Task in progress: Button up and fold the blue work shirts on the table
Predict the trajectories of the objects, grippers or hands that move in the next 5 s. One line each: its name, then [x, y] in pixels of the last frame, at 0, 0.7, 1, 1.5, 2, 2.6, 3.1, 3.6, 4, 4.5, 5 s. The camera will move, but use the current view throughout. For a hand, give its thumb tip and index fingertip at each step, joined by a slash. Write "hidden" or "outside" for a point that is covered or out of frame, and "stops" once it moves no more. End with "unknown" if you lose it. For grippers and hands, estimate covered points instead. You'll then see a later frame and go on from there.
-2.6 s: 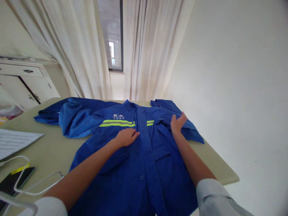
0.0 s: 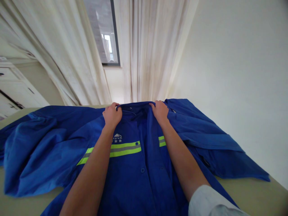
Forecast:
blue work shirt with reflective stripe: [146, 174] [146, 174] [146, 174] [145, 174] [146, 174] [146, 174] [146, 174] [144, 170] [143, 205] outside outside
left hand: [119, 107]/[120, 106] [125, 110]/[118, 106] [133, 121]/[132, 114] [135, 118]/[133, 114] [134, 119]/[135, 117] [126, 114]/[125, 110] [126, 117]/[125, 111] [133, 134]/[132, 127] unknown
right hand: [150, 104]/[153, 106] [140, 106]/[139, 107] [136, 116]/[138, 106] [142, 110]/[143, 107] [141, 115]/[142, 110] [132, 122]/[131, 117] [138, 112]/[138, 109] [136, 118]/[135, 115] outside unknown

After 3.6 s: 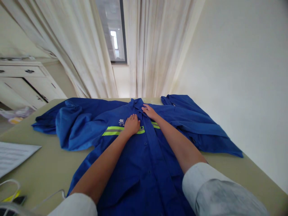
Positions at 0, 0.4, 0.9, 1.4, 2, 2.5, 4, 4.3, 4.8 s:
blue work shirt with reflective stripe: [147, 147] [146, 156] [149, 177] [150, 182] [148, 170] [147, 176] [149, 171] stops
left hand: [139, 121]/[138, 116] outside outside outside [157, 214]/[160, 215] outside outside outside outside
right hand: [142, 109]/[141, 106] [174, 213]/[173, 193] outside outside [172, 211]/[171, 192] [172, 213]/[172, 201] [177, 210]/[178, 208] outside outside

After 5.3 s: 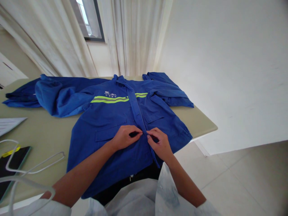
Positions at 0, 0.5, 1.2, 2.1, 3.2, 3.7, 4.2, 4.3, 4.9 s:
left hand: [141, 134]/[142, 134] [141, 134]/[142, 134] [139, 133]/[143, 132] [141, 133]/[143, 131] [142, 133]/[140, 131] [141, 133]/[140, 130] [141, 131]/[137, 129] [141, 131]/[136, 128] [140, 131]/[138, 127]
right hand: [149, 136]/[144, 133] [148, 136]/[143, 134] [144, 133]/[142, 133] [144, 132]/[142, 133] [145, 134]/[141, 134] [145, 134]/[141, 135] [145, 138]/[138, 138] [145, 138]/[139, 138] [142, 133]/[141, 132]

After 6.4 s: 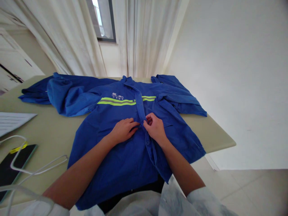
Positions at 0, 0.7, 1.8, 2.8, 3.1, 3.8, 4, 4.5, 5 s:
left hand: [136, 128]/[139, 125] [136, 123]/[137, 122] [136, 123]/[137, 123] [138, 123]/[135, 121] [138, 122]/[133, 120] [139, 125]/[136, 119] [134, 120]/[135, 116] [135, 113]/[136, 111] [133, 109]/[134, 109]
right hand: [145, 121]/[145, 120] [144, 122]/[143, 122] [141, 122]/[138, 123] [139, 123]/[138, 123] [140, 122]/[137, 123] [136, 118]/[137, 119] [136, 116]/[137, 116] [139, 113]/[138, 108] [138, 111]/[136, 107]

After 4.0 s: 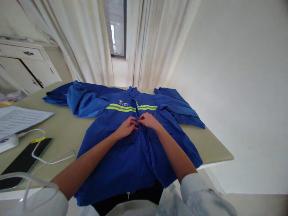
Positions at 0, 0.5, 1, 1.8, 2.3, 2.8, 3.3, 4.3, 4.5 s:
left hand: [137, 126]/[138, 122] [138, 120]/[139, 118] [137, 116]/[138, 116] [136, 115]/[137, 116] [138, 115]/[137, 116] [138, 115]/[137, 116] [138, 115]/[136, 116] [136, 118]/[140, 116] [136, 120]/[140, 118]
right hand: [138, 122]/[139, 123] [142, 120]/[141, 116] [141, 118]/[139, 115] [138, 116]/[137, 116] [138, 117]/[137, 116] [139, 116]/[137, 116] [138, 115]/[136, 116] [140, 112]/[141, 114] [138, 111]/[140, 110]

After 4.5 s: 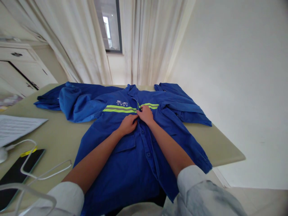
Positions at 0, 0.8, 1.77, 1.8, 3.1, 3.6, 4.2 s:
left hand: [136, 121]/[141, 119] [134, 110]/[135, 109] [133, 108]/[134, 107] stops
right hand: [138, 111]/[139, 109] [140, 108]/[142, 107] [138, 109]/[137, 104] [138, 109]/[137, 103] [137, 107]/[135, 107] stops

